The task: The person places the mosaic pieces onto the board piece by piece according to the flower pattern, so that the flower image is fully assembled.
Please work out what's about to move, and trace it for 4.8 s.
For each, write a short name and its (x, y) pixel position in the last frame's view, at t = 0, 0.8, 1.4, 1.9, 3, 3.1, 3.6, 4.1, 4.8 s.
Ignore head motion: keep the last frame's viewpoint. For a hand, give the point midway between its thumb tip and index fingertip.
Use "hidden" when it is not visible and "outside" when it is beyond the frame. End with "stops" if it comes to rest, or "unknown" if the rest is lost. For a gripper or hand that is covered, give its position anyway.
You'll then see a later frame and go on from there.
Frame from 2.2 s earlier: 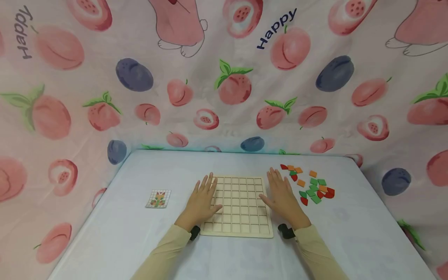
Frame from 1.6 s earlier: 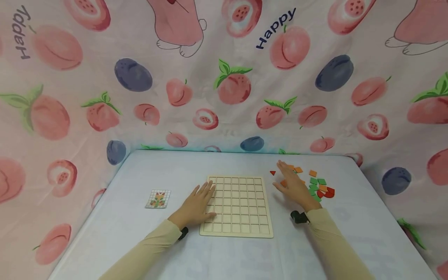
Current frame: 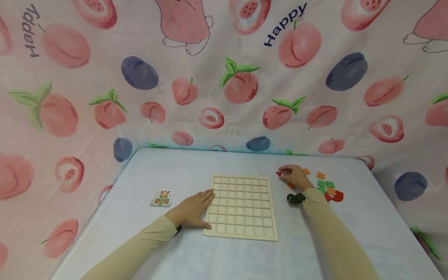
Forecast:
small red triangle tile: (279, 173) (279, 174) (260, 176) (242, 183) (240, 186) stops
right hand: (279, 173) (279, 174) (260, 178) (242, 186) (242, 186) (244, 184) (280, 175) (300, 183) (328, 186)

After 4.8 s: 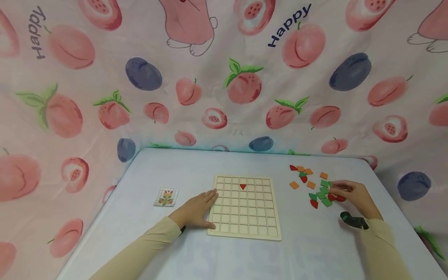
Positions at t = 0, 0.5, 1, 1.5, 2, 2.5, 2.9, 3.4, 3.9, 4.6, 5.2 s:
red quarter-circle tile: (341, 198) (339, 198) (340, 202) (339, 204) (336, 201) (336, 202) (335, 202) (339, 205) (335, 204) stops
right hand: (331, 186) (339, 195) (340, 201) (340, 205) (338, 203) (336, 204) stops

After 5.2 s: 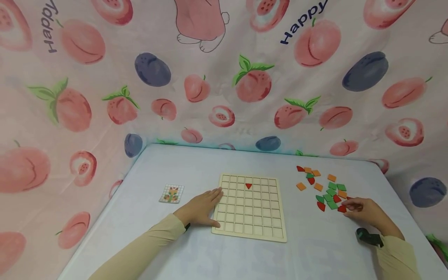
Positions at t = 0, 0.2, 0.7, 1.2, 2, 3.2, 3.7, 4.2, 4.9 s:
red quarter-circle tile: (342, 209) (342, 209) (335, 199) (295, 186) (264, 183) (257, 187) stops
right hand: (343, 210) (343, 211) (336, 202) (297, 187) (265, 183) (260, 187) (261, 187) (277, 186) (314, 192)

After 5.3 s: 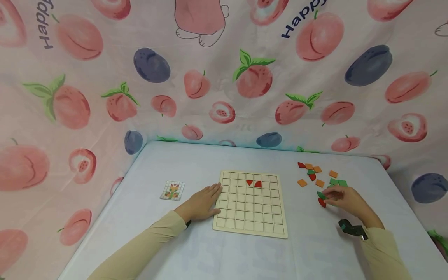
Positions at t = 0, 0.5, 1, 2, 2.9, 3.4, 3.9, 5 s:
red quarter-circle tile: (322, 203) (322, 202) (313, 201) (308, 197) (305, 196) stops
right hand: (323, 198) (323, 204) (315, 203) (310, 195) (304, 196) (301, 197) (306, 196) (306, 195)

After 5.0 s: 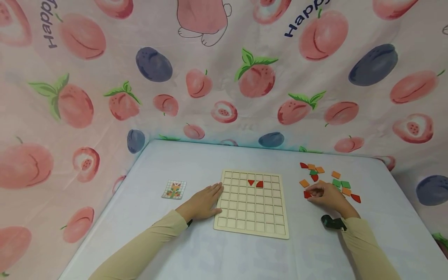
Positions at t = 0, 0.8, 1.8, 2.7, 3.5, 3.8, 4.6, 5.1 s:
red quarter-circle tile: (307, 194) (306, 193) (262, 178) (243, 182) stops
right hand: (308, 195) (307, 195) (263, 180) (243, 183) (246, 185) (247, 184) (285, 176) (303, 178)

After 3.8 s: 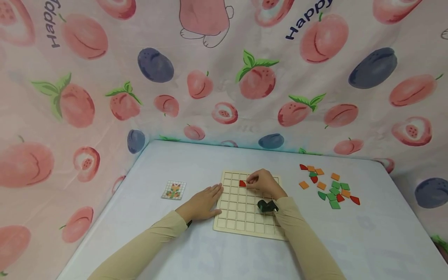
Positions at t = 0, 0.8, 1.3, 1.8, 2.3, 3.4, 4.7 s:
orange square tile: (304, 185) (304, 185) (304, 185) (303, 185) (303, 185) (293, 186) (259, 191)
right hand: (247, 185) (284, 177) (303, 180) (305, 183) (303, 185) (295, 186) (262, 191)

